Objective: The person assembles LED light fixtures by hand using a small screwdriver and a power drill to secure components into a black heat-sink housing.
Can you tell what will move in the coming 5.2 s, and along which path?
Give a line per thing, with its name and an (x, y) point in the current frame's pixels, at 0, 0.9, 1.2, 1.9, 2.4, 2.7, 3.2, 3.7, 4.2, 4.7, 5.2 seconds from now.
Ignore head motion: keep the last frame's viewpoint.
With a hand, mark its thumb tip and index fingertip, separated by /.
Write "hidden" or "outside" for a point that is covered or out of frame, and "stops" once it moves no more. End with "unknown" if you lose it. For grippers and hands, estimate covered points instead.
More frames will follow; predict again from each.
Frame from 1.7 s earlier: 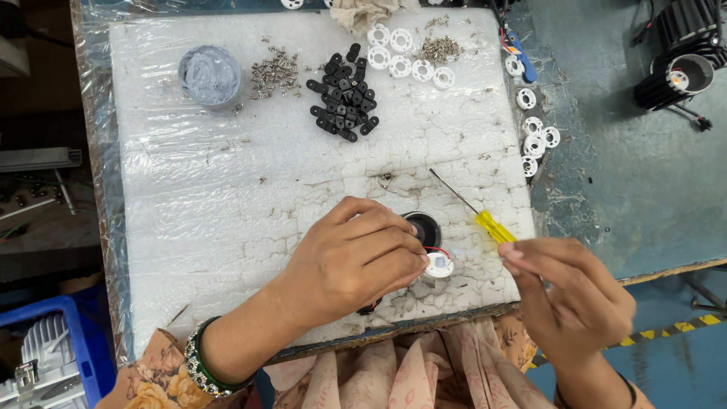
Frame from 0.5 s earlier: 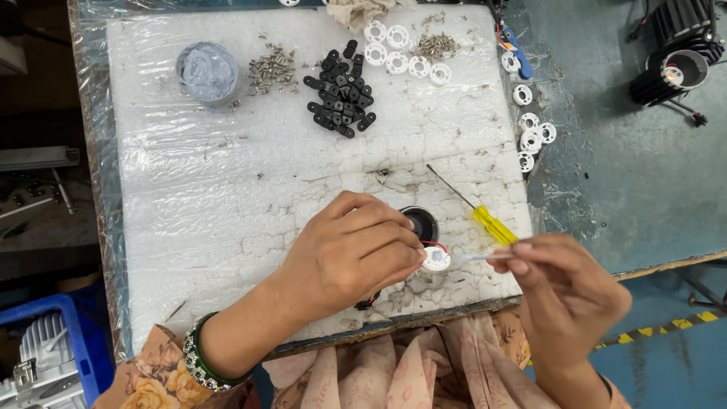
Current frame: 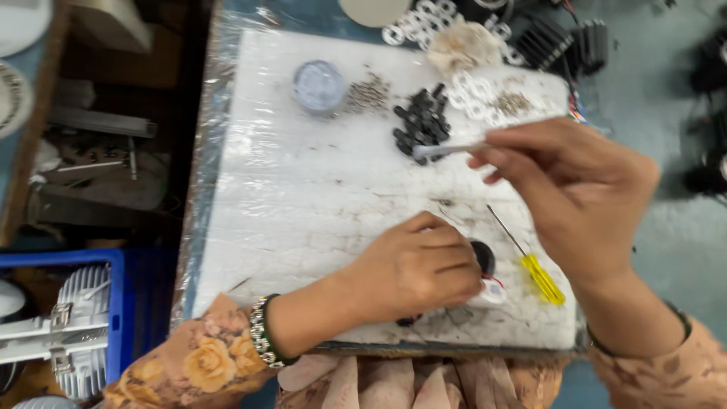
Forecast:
black heat-sink housing: (479, 259) (479, 259) (479, 259) (479, 259) (479, 259) (479, 259) (479, 259) (479, 259) (479, 259) (479, 259) (471, 272)
white round LED module: (492, 292) (490, 286) (489, 277) (482, 267) (482, 263) (483, 263) (486, 270) (490, 276) (488, 281) (480, 271) (470, 270)
left hand: (473, 295)/(465, 283) (470, 288)/(461, 276) (469, 282)/(464, 268) (468, 276)/(464, 266) (471, 277)/(464, 265) (472, 271)/(462, 264) (473, 277)/(463, 269) (478, 305)/(478, 280) (461, 316)/(471, 285) (454, 305)/(466, 278) (445, 307)/(456, 280)
right hand: (496, 150)/(496, 136) (389, 105)/(374, 69) (547, 240)/(553, 229) (492, 280)/(507, 256) (494, 278)/(501, 259) (497, 277)/(502, 258) (493, 286)/(506, 265) (497, 292)/(503, 265) (494, 292)/(493, 274) (490, 284)/(497, 267) (496, 313)/(506, 297)

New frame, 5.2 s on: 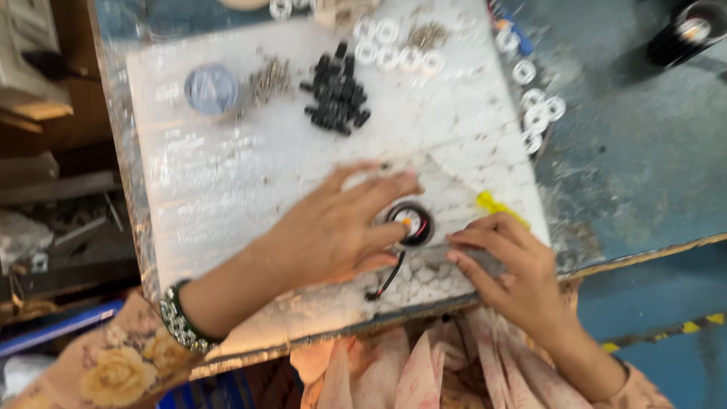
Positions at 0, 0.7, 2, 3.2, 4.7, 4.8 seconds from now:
black heat-sink housing: (409, 224) (436, 245) (454, 304) (464, 294) (451, 272) (455, 273)
white round LED module: (408, 222) (440, 238) (460, 291) (464, 289) hidden (450, 271)
left hand: (393, 265)/(395, 236) (441, 288)/(420, 251) (449, 323)/(462, 303) (441, 312)/(443, 307) (425, 280)/(441, 284) (424, 276)/(441, 276)
right hand: (452, 256)/(455, 238) (450, 294)/(437, 292) (464, 326)/(471, 323) (457, 314)/(475, 260) (455, 298)/(460, 258) (457, 300)/(460, 259)

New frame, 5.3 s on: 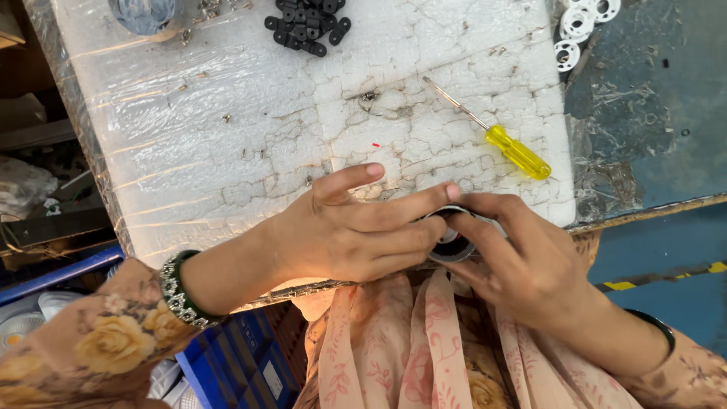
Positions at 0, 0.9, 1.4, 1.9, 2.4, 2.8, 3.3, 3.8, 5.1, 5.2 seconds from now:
black heat-sink housing: (452, 234) (460, 232) (461, 230) (456, 237) (446, 240) (449, 249) (449, 242) (451, 240) stops
white round LED module: (448, 232) (449, 227) (452, 225) (452, 232) (447, 239) (449, 246) hidden hidden hidden hidden
left hand: (405, 229)/(414, 239) (418, 249)/(430, 245) (419, 249)/(429, 245) (424, 254)/(434, 241) (411, 270)/(427, 262) (417, 277)/(436, 271) (418, 267)/(439, 261) (422, 265)/(442, 259) (418, 270)/(446, 262) (415, 273)/(444, 258)
right hand: (452, 259)/(464, 218) (452, 247)/(489, 203) (449, 249)/(484, 205) (452, 254)/(484, 212) (536, 163)/(542, 130) (505, 75)/(514, 62) outside outside unknown

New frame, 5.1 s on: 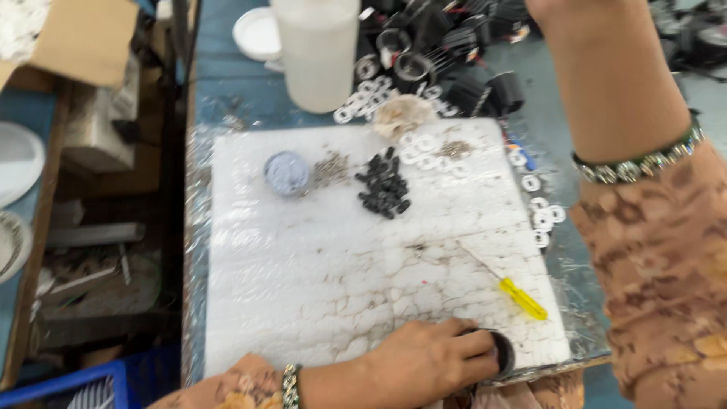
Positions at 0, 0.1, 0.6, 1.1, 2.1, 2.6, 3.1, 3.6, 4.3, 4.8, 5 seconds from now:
black heat-sink housing: (491, 352) (489, 353) (488, 351) (483, 331) (483, 326) (484, 325) (482, 325) (480, 326) (477, 331) (471, 342) (469, 339)
white round LED module: hidden hidden hidden (483, 331) hidden hidden hidden hidden hidden (472, 340) (471, 338)
green power drill: hidden (420, 13) (532, 34) (712, 304) (655, 347) (621, 331) (605, 326) (596, 313) outside outside (591, 116)
left hand: (464, 376)/(486, 367) (460, 380)/(482, 366) (457, 376)/(480, 361) (460, 351)/(469, 343) (455, 340)/(475, 333) (456, 337)/(472, 333) (458, 336)/(474, 331) (456, 337)/(471, 334) (455, 351)/(468, 339) (468, 383)/(478, 316) (464, 367)/(475, 310)
right hand: outside outside outside outside outside outside/(719, 366) (705, 340)/(703, 341) (676, 302)/(673, 312) outside outside (689, 83)/(649, 78)

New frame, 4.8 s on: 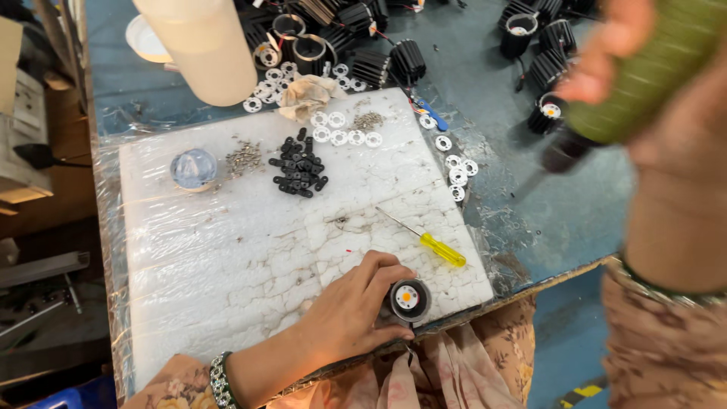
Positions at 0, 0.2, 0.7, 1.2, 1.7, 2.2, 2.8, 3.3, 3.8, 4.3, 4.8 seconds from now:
black heat-sink housing: (406, 300) (405, 297) (403, 289) (457, 288) (423, 282) (424, 271) (421, 276) (420, 279) (420, 283) (417, 281) (409, 284)
white round LED module: (407, 298) (406, 296) (403, 285) (459, 285) (422, 279) (421, 269) (421, 275) (420, 273) (420, 280) (419, 280) (411, 282)
yellow-handled screwdriver: (425, 239) (425, 239) (425, 239) (425, 239) (425, 239) (425, 239) (425, 239) (425, 239) (425, 239) (425, 239) (524, 287)
green power drill: (630, 80) (462, 62) outside stops
left hand: (408, 338)/(408, 274) (404, 325)/(406, 269) (394, 316)/(391, 238) (430, 287)/(426, 226) (353, 354)/(358, 306) (399, 316)/(399, 271) (418, 300)/(417, 252) (411, 302)/(415, 258) (416, 308)/(413, 263) (421, 312)/(416, 252) (413, 313)/(404, 256)
right hand: (707, 12)/(617, 59) (496, 10)/(476, 12) (455, 235)/(452, 176) (446, 319)/(452, 257) (417, 305)/(419, 255) (404, 291)/(434, 234) (417, 297)/(426, 267) (426, 290)/(413, 278) (430, 296)/(414, 284) (455, 268)/(462, 237) (576, 283)/(583, 261)

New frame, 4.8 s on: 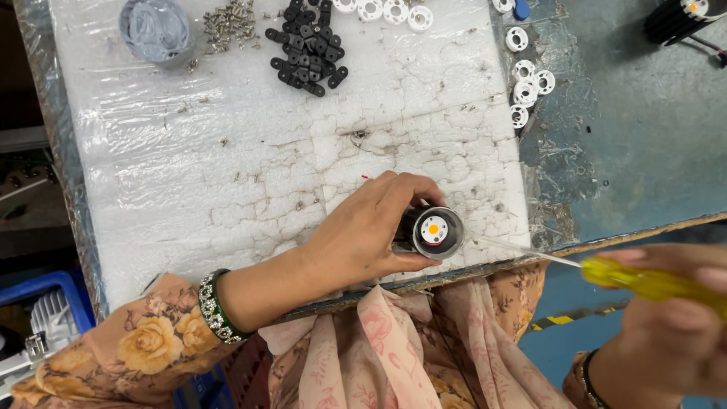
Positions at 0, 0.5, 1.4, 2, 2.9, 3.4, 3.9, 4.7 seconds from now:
black heat-sink housing: (432, 232) (432, 235) (440, 229) (444, 226) (435, 220) (437, 220) (428, 222) (436, 215)
yellow-handled screwdriver: (591, 268) (502, 245) (515, 211) (516, 213) (714, 168) (601, 113) stops
left hand: (430, 265)/(431, 197) (432, 266)/(438, 205) (419, 254)/(429, 236) (404, 243)/(439, 225) (410, 245)/(426, 227) (416, 247)/(426, 228) (412, 251)/(415, 234) (404, 238)/(421, 224)
right hand: (663, 272)/(683, 243) (520, 252)/(567, 232) (562, 209)/(588, 181) (561, 205)/(579, 185) outside (593, 117)/(615, 105) (499, 89)/(504, 81) (441, 214)/(444, 201)

